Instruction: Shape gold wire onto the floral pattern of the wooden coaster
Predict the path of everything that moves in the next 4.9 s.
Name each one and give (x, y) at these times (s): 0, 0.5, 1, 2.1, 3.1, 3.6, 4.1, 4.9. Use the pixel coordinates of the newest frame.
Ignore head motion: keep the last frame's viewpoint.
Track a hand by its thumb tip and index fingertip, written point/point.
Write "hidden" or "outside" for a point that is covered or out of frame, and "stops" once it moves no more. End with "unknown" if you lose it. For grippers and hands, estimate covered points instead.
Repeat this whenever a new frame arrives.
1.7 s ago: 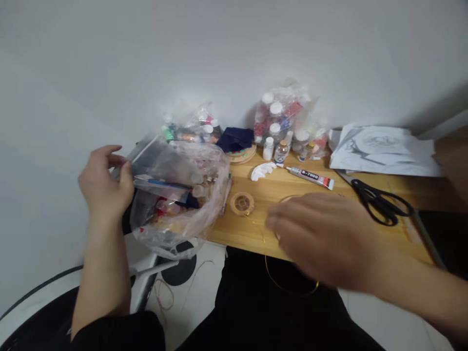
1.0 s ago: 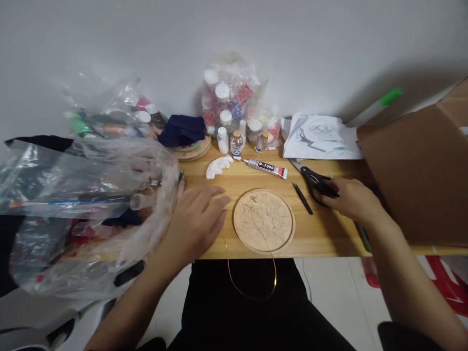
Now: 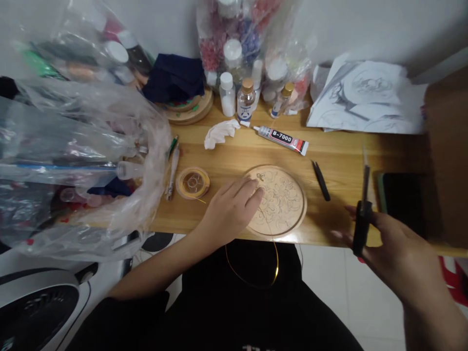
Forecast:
black-handled scissors: (363, 214) (330, 196) (313, 188) (308, 187) (350, 175) (341, 164) stops
black tweezers: (321, 181) (321, 181) (321, 181) (321, 181) (321, 181) (317, 176) (312, 195) (296, 260)
length of gold wire: (256, 286) (265, 287) (266, 286) (270, 286) (267, 249) (262, 278) (273, 279) (266, 317)
left hand: (258, 198)/(261, 193) (256, 193)/(258, 185) (258, 187)/(261, 186) (260, 190)/(264, 187) (230, 179)/(240, 173) (238, 181)/(243, 176) (253, 183)/(252, 181) (202, 183)/(200, 158)
right hand: (345, 226)/(354, 215) (344, 205)/(364, 208) (333, 189)/(352, 201) (331, 190)/(345, 201) (350, 194)/(363, 196) (327, 180)/(334, 175) unknown

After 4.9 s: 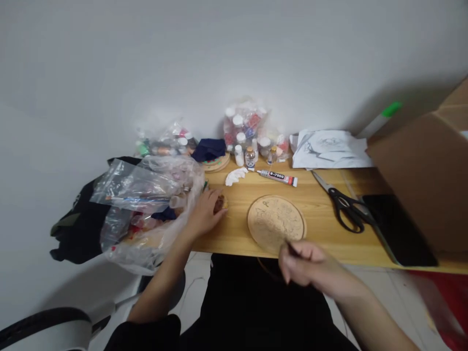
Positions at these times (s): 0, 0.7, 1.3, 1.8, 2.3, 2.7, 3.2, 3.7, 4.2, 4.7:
black tweezers: (292, 249) (300, 160) (302, 167) (305, 180) (289, 188) (282, 200) (281, 201) (287, 201) (280, 207) (278, 208)
spool of gold wire: (219, 203) (216, 196) (213, 191) stops
length of gold wire: (271, 273) hidden hidden (297, 176) (290, 198) stops
left hand: (224, 208)/(223, 191) (227, 187)/(224, 174) (245, 188)/(246, 186) (259, 196)/(260, 198) (259, 202)/(264, 198) (260, 204)/(265, 202) stops
right hand: (281, 252)/(283, 272) (288, 157)/(289, 158) unknown

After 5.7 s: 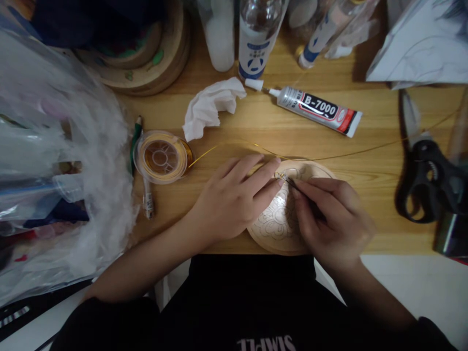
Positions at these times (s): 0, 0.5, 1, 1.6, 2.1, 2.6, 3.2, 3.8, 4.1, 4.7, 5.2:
black tweezers: (308, 199) (308, 200) (309, 199) (310, 199) (310, 198) (310, 198) (310, 199) (309, 199) (327, 200) (299, 185) (341, 239)
left hand: (275, 192)/(279, 180) (274, 192)/(278, 180) (274, 191)/(279, 178) (274, 189)/(280, 177) (275, 190)/(279, 178) (273, 188)/(278, 178) (273, 187)/(280, 178) (272, 189)/(280, 176) (278, 189)/(284, 174) (273, 190)/(282, 174) (251, 186)/(275, 160)
right hand: (297, 193)/(293, 183) (297, 193)/(293, 186) (297, 195)/(295, 184) (297, 194)/(296, 184) (296, 193)/(296, 183) (297, 194)/(296, 182) (295, 194)/(296, 183) (295, 195)/(294, 183) (309, 196)/(307, 183) (303, 187)/(301, 182) (326, 230)/(328, 219)

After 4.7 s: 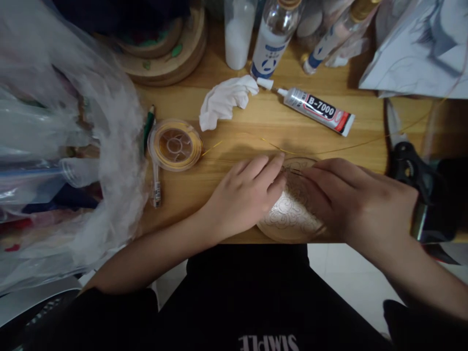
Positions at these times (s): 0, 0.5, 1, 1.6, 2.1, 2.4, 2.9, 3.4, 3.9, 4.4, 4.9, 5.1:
black tweezers: (303, 175) (338, 225) (351, 192) (287, 194) (284, 191) (282, 192) (281, 192) (280, 192) (285, 193) (302, 199) (308, 198) (309, 196)
round wooden coaster with floral pattern: (292, 199) (295, 200) (304, 200) stops
left hand: (280, 179)/(287, 166) (258, 177)/(281, 152) (267, 218)/(283, 201) (270, 214)/(281, 197) stops
right hand: (306, 177)/(305, 173) (325, 217)/(326, 207) (331, 194)/(326, 181) (302, 197)/(294, 192) (304, 193)/(297, 194) (303, 193)/(299, 198) (303, 191)/(299, 196) (299, 189)/(293, 197) (292, 196)/(296, 201) (291, 195)/(289, 198) (288, 194)/(287, 194) (290, 193)/(289, 194)

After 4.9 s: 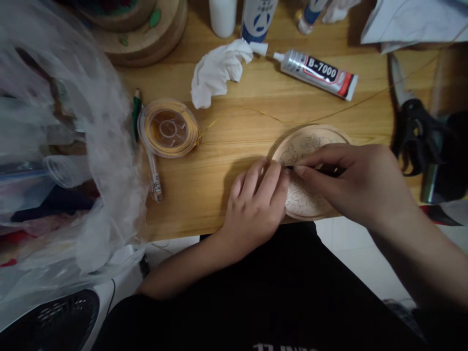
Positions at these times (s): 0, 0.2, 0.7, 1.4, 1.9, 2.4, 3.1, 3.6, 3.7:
black tweezers: (318, 170) (319, 168) (316, 167) (331, 174) (306, 169) (302, 167) (295, 165) stops
right hand: (297, 168)/(294, 169) (297, 168)/(297, 169) (297, 167)/(300, 173) (306, 174)/(302, 169) (298, 173)/(293, 165) stops

